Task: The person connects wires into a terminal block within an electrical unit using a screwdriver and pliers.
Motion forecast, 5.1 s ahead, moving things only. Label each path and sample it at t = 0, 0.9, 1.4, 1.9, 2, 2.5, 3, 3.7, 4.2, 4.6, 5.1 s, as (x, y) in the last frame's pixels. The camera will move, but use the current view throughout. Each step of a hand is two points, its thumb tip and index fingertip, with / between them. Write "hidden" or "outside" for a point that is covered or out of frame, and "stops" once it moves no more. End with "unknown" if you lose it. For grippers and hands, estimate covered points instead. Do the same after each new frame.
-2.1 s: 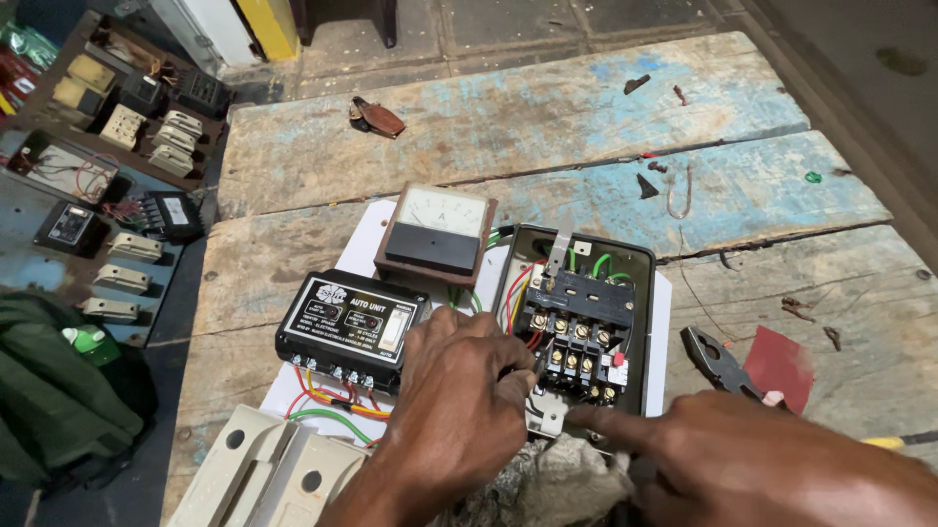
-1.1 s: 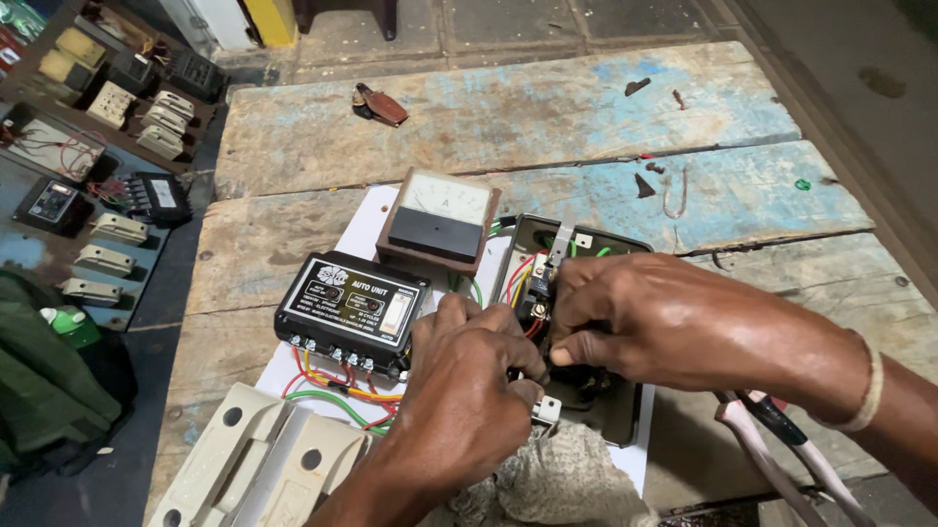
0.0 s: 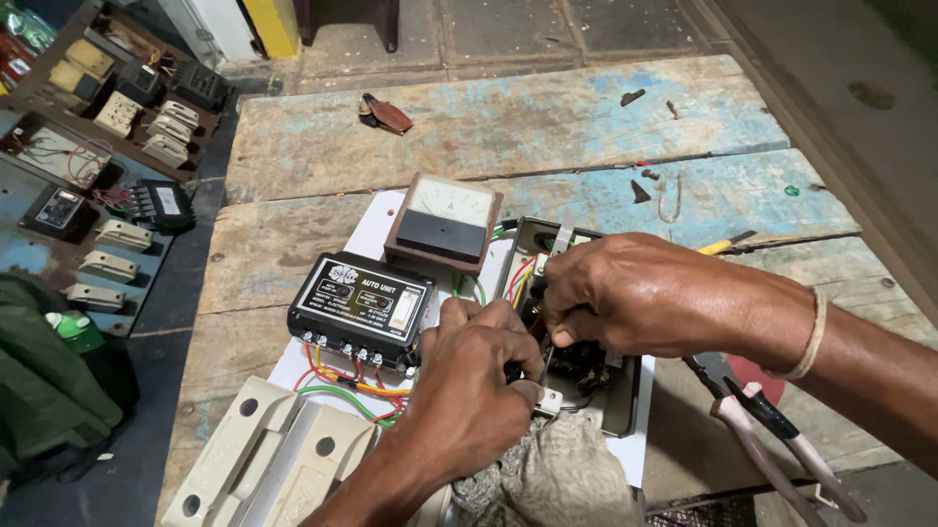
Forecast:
screwdriver with green handle and yellow shaft: (712, 247) (701, 261) (661, 271) (851, 335) (757, 385) (773, 334) (754, 348) stops
left hand: (527, 393)/(531, 391) (533, 387)/(533, 371) (530, 372)/(535, 317) (529, 362)/(528, 345) (528, 360)/(527, 349) (543, 360)/(534, 358) (541, 351)/(530, 361) (535, 362)/(530, 367) (538, 382)/(540, 367) (544, 372)/(531, 371) (534, 376)/(530, 358)
right hand: (557, 344)/(565, 331) (558, 333)/(537, 314) (599, 280)/(583, 272) (742, 322)/(728, 303) (684, 374)/(666, 349) (581, 401)/(569, 290) (576, 411)/(544, 280) (578, 410)/(553, 276) (573, 409)/(551, 277) (576, 415)/(551, 278) (570, 407)/(553, 273)

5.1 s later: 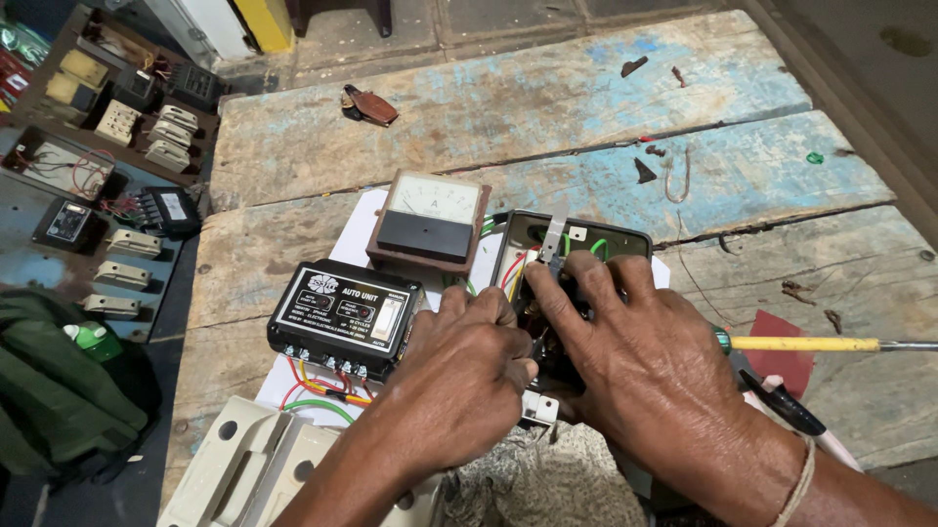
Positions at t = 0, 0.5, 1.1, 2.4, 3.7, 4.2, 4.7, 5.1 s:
screwdriver with green handle and yellow shaft: (765, 343) (764, 351) (761, 346) (692, 228) (531, 242) (573, 199) (610, 218) (607, 221)
left hand: (525, 377)/(523, 356) (534, 357)/(518, 359) (532, 358)/(511, 358) (522, 363)/(511, 353) (523, 384)/(514, 361) (513, 372)/(503, 365) (518, 386)/(509, 361) (518, 383)/(508, 360)
right hand: (566, 406)/(541, 267) (561, 407)/(551, 256) (559, 394)/(544, 250) (905, 60)/(860, 111) (646, 42)/(624, 180) (679, 25)/(666, 178) (614, 124)/(681, 156) (633, 204)/(679, 163)

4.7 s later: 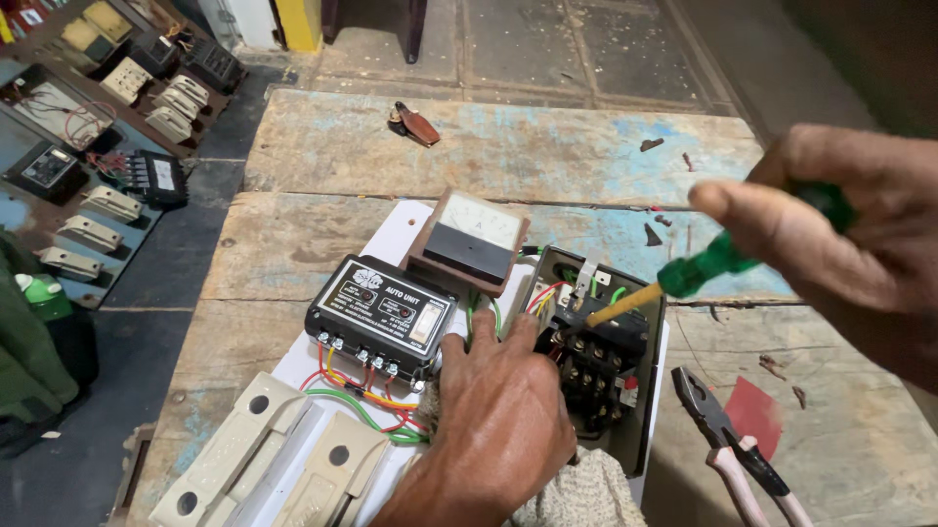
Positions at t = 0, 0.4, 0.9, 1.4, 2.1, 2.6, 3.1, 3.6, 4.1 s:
screwdriver with green handle and yellow shaft: (686, 274) (672, 276) (664, 277) (643, 260) (663, 256) (662, 256) (642, 290) (653, 295) (662, 290)
right hand: (714, 196)/(754, 234) (705, 266)/(742, 239) (708, 267)/(719, 250) (746, 188)/(710, 240) (887, 92)/(765, 234) (826, 99)/(739, 235) (884, 116)/(756, 238) (888, 144)/(791, 261) (888, 164)/(790, 270)

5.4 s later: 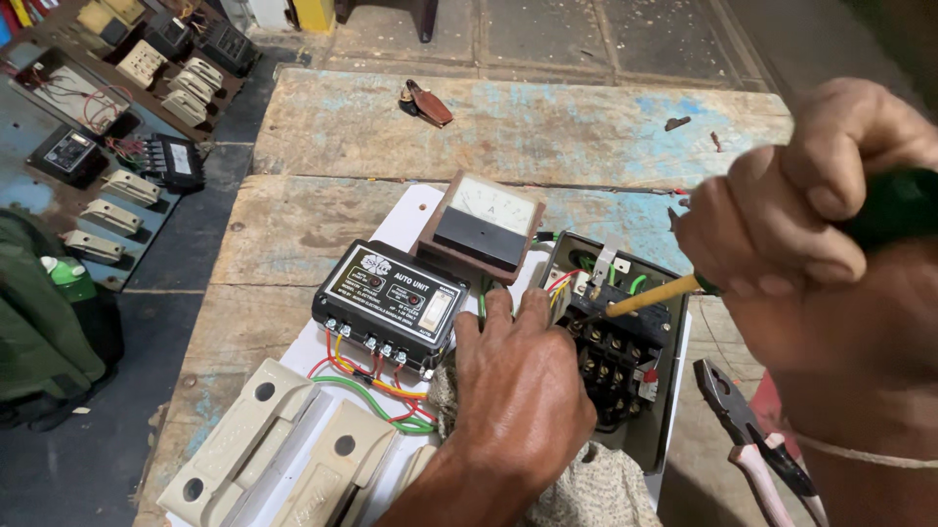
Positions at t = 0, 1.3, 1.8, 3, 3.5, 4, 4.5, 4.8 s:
screwdriver with green handle and yellow shaft: (689, 284) (702, 291) hidden hidden hidden (789, 303) (760, 299) (748, 302)
left hand: (561, 389)/(552, 367) (560, 390)/(554, 361) (561, 393)/(554, 366) (561, 386)/(557, 370) (561, 376)/(556, 368) (567, 366)/(559, 359) (575, 357)/(561, 355) (573, 358)/(559, 359)
right hand: outside/(856, 220) (912, 171)/(875, 272) unknown

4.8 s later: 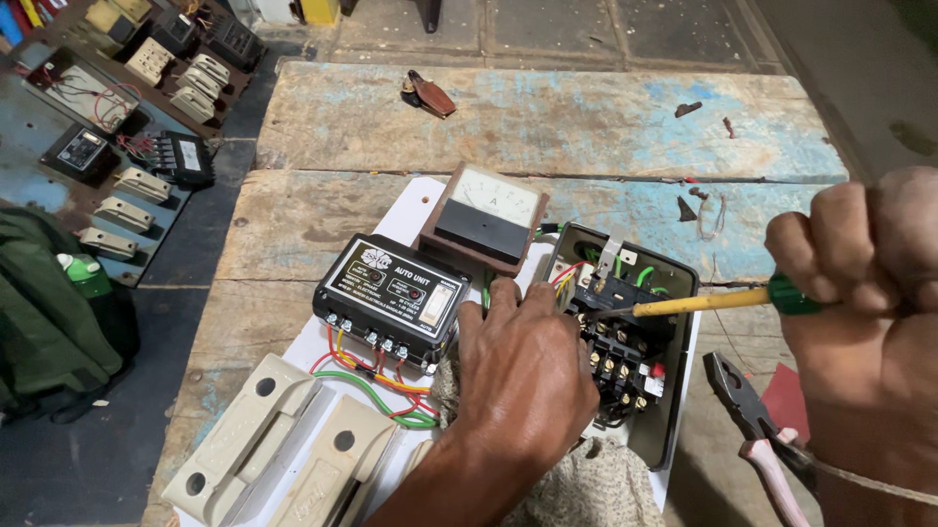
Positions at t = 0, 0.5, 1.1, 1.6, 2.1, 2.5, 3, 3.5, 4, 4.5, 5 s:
screwdriver with green handle and yellow shaft: (755, 296) (740, 263) (706, 245) (715, 236) (724, 246) (725, 250) (722, 252) (692, 243) (652, 252) (649, 268) (659, 265)
left hand: (574, 353)/(560, 354) (568, 358)/(561, 357) (563, 368)/(556, 354) (564, 362)/(554, 358) (557, 363)/(552, 354) (559, 369)/(549, 356) (557, 372)/(545, 362) (547, 380)/(540, 361) (554, 375)/(551, 356) (537, 371)/(544, 335) (528, 395)/(532, 352)
right hand: (922, 211)/(936, 313) (906, 183)/(857, 234) (708, 214)/(751, 89) (721, 196)/(781, 97) (729, 219)/(794, 126) (741, 211)/(788, 131) (747, 213)/(786, 149) (711, 253)/(699, 171) (785, 110)/(781, 212) (803, 94)/(743, 203) (897, 54)/(816, 197)

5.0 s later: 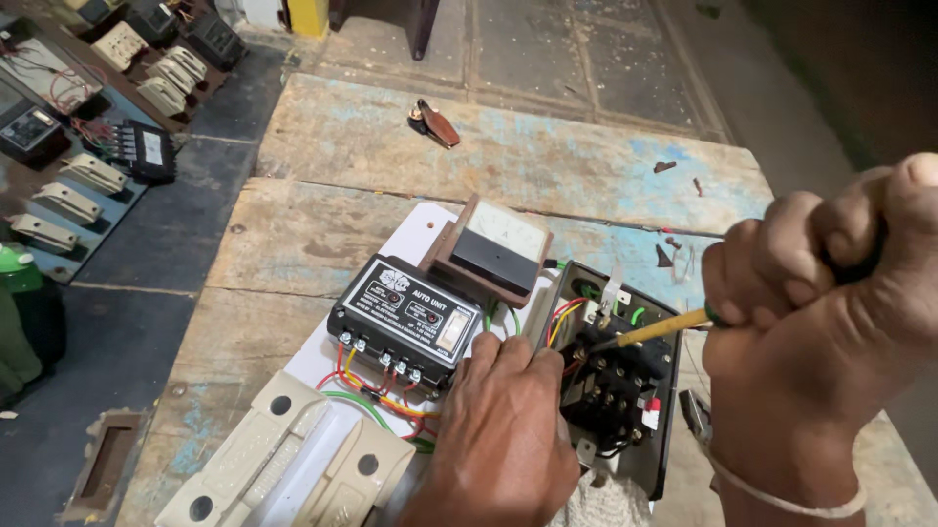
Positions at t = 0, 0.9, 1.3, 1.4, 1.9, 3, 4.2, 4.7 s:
screwdriver with green handle and yellow shaft: (703, 315) (668, 312) (675, 293) (681, 295) (644, 301) (746, 301) (662, 311) (774, 331)
keys with brown leather fob: (432, 123) (432, 123) (432, 123) (432, 123) (432, 123) (432, 123) (437, 86) (421, 154)
left hand: (540, 428)/(544, 384) (544, 417)/(547, 388) (568, 413)/(557, 406) (570, 412)/(560, 406) (549, 426)/(547, 405) (565, 378)/(555, 365) (436, 134)/(437, 101) (420, 183)/(416, 177)
right hand: outside/(862, 269) (846, 189)/(826, 259) (823, 148)/(830, 245) (786, 185)/(823, 253) (743, 188)/(718, 257) (905, 201)/(877, 281) (628, 297)/(656, 310) (613, 282)/(640, 293)

